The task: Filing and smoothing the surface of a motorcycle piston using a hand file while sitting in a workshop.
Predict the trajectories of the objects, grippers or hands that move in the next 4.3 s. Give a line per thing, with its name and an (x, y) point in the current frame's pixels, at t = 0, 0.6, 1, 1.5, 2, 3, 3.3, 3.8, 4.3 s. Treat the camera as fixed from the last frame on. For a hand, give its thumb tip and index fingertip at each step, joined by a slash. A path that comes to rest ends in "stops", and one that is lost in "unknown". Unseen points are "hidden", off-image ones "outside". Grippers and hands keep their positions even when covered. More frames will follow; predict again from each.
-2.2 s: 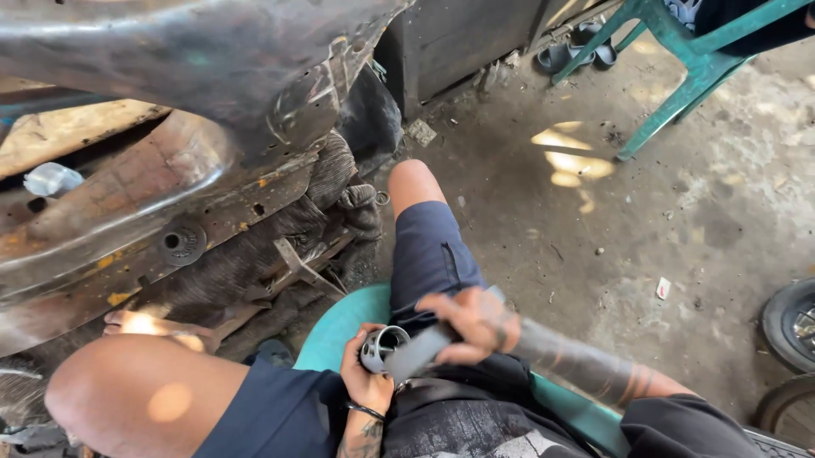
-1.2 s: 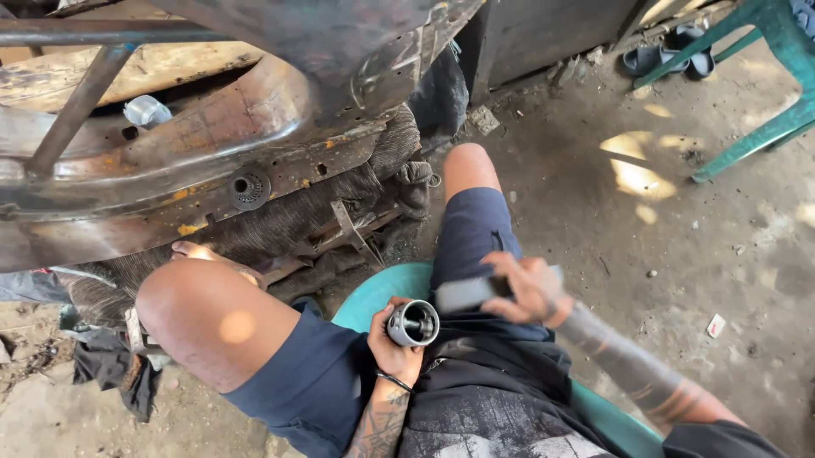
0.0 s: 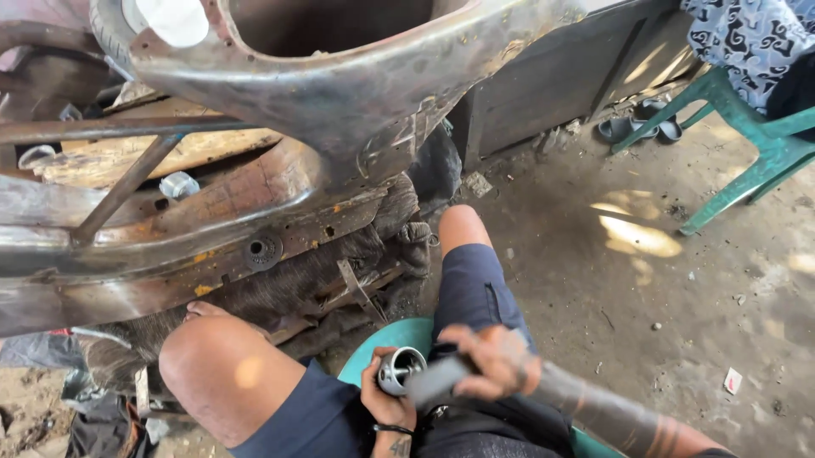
silver motorcycle piston: (402, 370) (397, 379) (404, 378) (415, 380) (403, 386) (411, 380) (415, 378) (434, 378) (436, 377)
flat grey hand file: (463, 365) (494, 317) (492, 330) (469, 368) (491, 329) (474, 350) (479, 343) (478, 316) (471, 350)
left hand: (374, 362)/(390, 354) (370, 366)/(384, 356) (376, 359)/(396, 353) (386, 362)/(402, 357) (376, 365)/(394, 358) (385, 364)/(404, 359) (392, 362)/(410, 359) (416, 357)/(428, 357) (422, 354)/(434, 353)
right hand: (459, 376)/(449, 326) (470, 336)/(473, 294) (478, 350)/(473, 302) (464, 383)/(454, 328) (473, 353)/(471, 305) (480, 368)/(472, 322) (480, 364)/(471, 317) (481, 350)/(465, 307) (474, 369)/(454, 317)

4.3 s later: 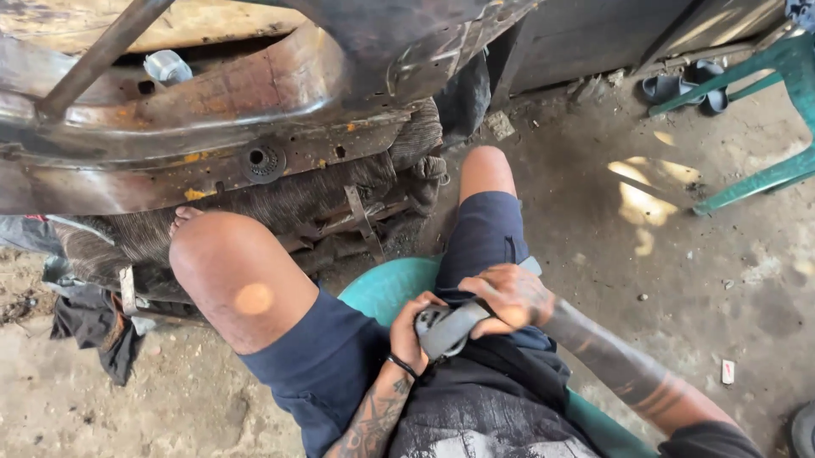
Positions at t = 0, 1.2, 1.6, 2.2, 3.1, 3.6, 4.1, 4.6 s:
silver motorcycle piston: (433, 326) (407, 314) (411, 301) (391, 308) (425, 307) (414, 294) (401, 301) (411, 323)
flat grey hand file: (480, 309) (544, 259) (483, 285) (506, 306) (465, 291) (502, 307) (492, 298) (506, 300)
left hand: (422, 302)/(434, 303) (380, 300)/(395, 294) (391, 318)/(390, 287) (367, 318)/(369, 295) (392, 291)/(402, 290) (387, 283)/(395, 283) (373, 290)/(385, 290) (384, 304)/(396, 301)
right hand: (480, 329)/(466, 273) (537, 269)/(541, 245) (493, 300)/(490, 277) (514, 329)/(501, 300) (479, 319)/(468, 290) (510, 329)/(497, 297) (501, 324)/(486, 295) (510, 324)/(502, 287)

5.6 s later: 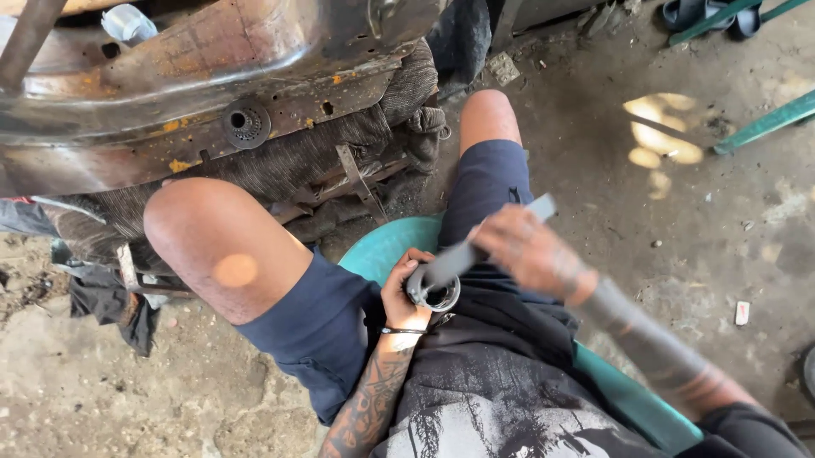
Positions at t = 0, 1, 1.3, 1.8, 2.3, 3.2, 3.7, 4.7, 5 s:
flat grey hand file: (484, 244) (482, 277) (492, 253) (479, 264) (497, 245) (477, 245) (468, 266) (475, 258) (470, 268)
right hand: (495, 259)/(478, 243) (489, 280)/(472, 265) (490, 263)/(475, 247) (484, 270)/(470, 254) (494, 265)/(476, 248) (481, 268)/(462, 252) (474, 276)/(456, 262) (476, 271)/(460, 256) (473, 272)/(453, 260)

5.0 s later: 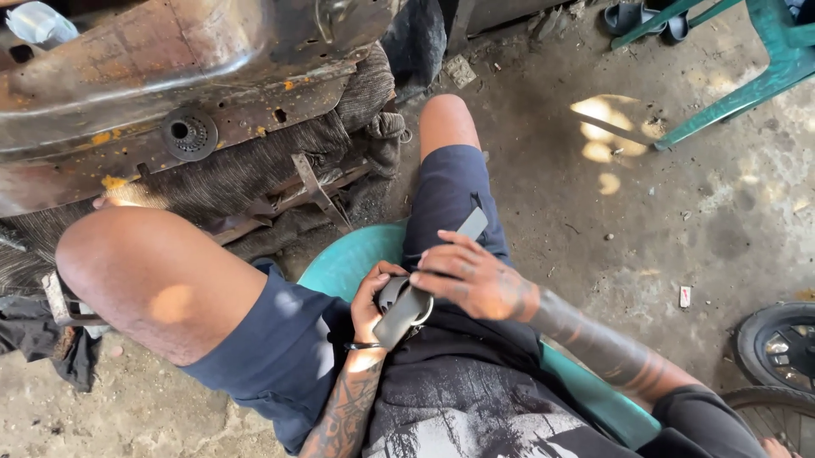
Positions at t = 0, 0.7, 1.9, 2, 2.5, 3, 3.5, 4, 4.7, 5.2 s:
silver motorcycle piston: (402, 299) (405, 299) (405, 300) (401, 297) (404, 299) (405, 300) (402, 293) (394, 284) (406, 298) (387, 295)
flat grey hand file: (432, 279) (442, 249) (431, 269) (446, 243) (430, 280) (441, 259) (439, 252) (432, 285) (433, 263) (441, 253)
left hand: (385, 275)/(398, 279) (381, 276)/(391, 276) (385, 274)/(395, 277) (382, 274)/(389, 276) (389, 272)/(398, 275) (382, 272)/(392, 274) (379, 270)/(389, 270) (379, 268)/(388, 269) (381, 271)/(391, 268) (365, 272)/(379, 269)
right hand: (435, 283)/(414, 272) (444, 267)/(427, 253) (434, 282)/(416, 271) (443, 264)/(427, 251) (435, 285)/(417, 275) (442, 273)/(420, 261) (442, 272)/(423, 255) (436, 288)/(415, 274) (435, 276)/(416, 258) (443, 265)/(424, 247)

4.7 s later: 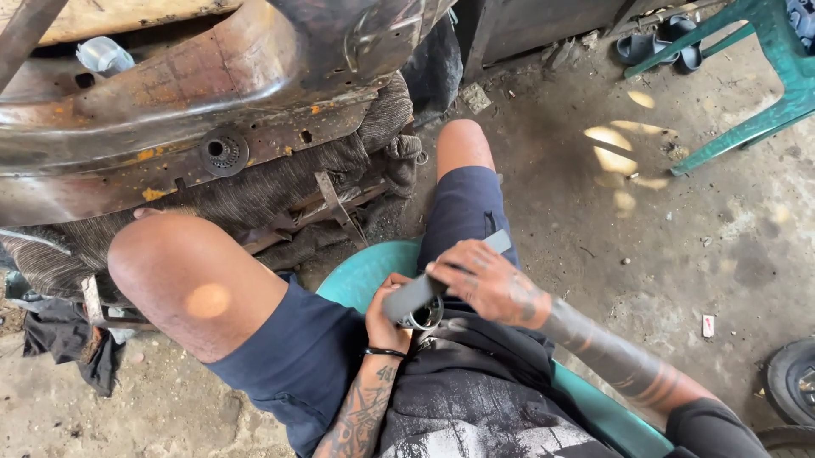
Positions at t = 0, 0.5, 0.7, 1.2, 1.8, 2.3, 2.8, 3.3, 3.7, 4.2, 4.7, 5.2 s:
silver motorcycle piston: (419, 310) (400, 307) (414, 308) (405, 309) (412, 315) (409, 315) (393, 308) (402, 308) (432, 325) (403, 312) (402, 303) (412, 301)
flat grey hand file: (446, 275) (454, 266) (450, 261) (462, 271) (464, 274) (466, 274) (468, 291) (467, 293) (447, 297) (469, 277) (467, 291) (479, 247)
left hand: (395, 284)/(405, 281) (380, 283)/(393, 281) (390, 285)/(395, 287) (385, 287)/(398, 286) (391, 290)/(402, 289) (382, 292)/(396, 291) (369, 291)/(388, 287) (380, 292)/(397, 291) (413, 297)/(417, 291) (387, 287)/(403, 288) (385, 287)/(400, 285) (393, 283)/(406, 281)
right hand: (448, 288)/(430, 269) (456, 278)/(438, 259) (449, 274)/(429, 254) (463, 286)/(446, 265) (464, 287)/(448, 268) (465, 290)/(449, 270) (467, 305)/(448, 293) (468, 307)/(447, 295) (447, 309)/(425, 296) (469, 291)/(452, 272) (467, 305)/(443, 286) (477, 266)/(465, 247)

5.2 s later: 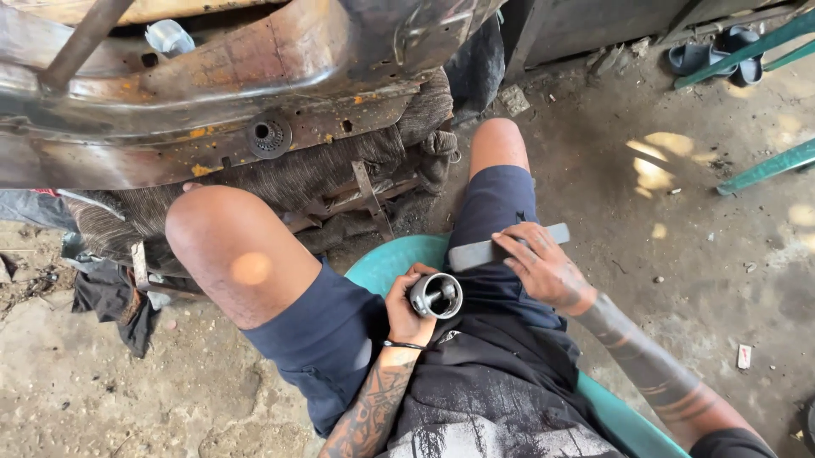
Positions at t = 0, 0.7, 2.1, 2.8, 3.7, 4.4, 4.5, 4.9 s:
flat grey hand file: (508, 247) (494, 254) (485, 260) (482, 262) (486, 265) (510, 255) (489, 272) (476, 283)
right hand: (504, 266)/(493, 246) (496, 272)/(480, 259) (499, 279)/(463, 275) (493, 281)/(462, 276) (500, 279)/(473, 273) (517, 266)/(491, 262) (504, 282)/(480, 278) (496, 289)/(469, 282)

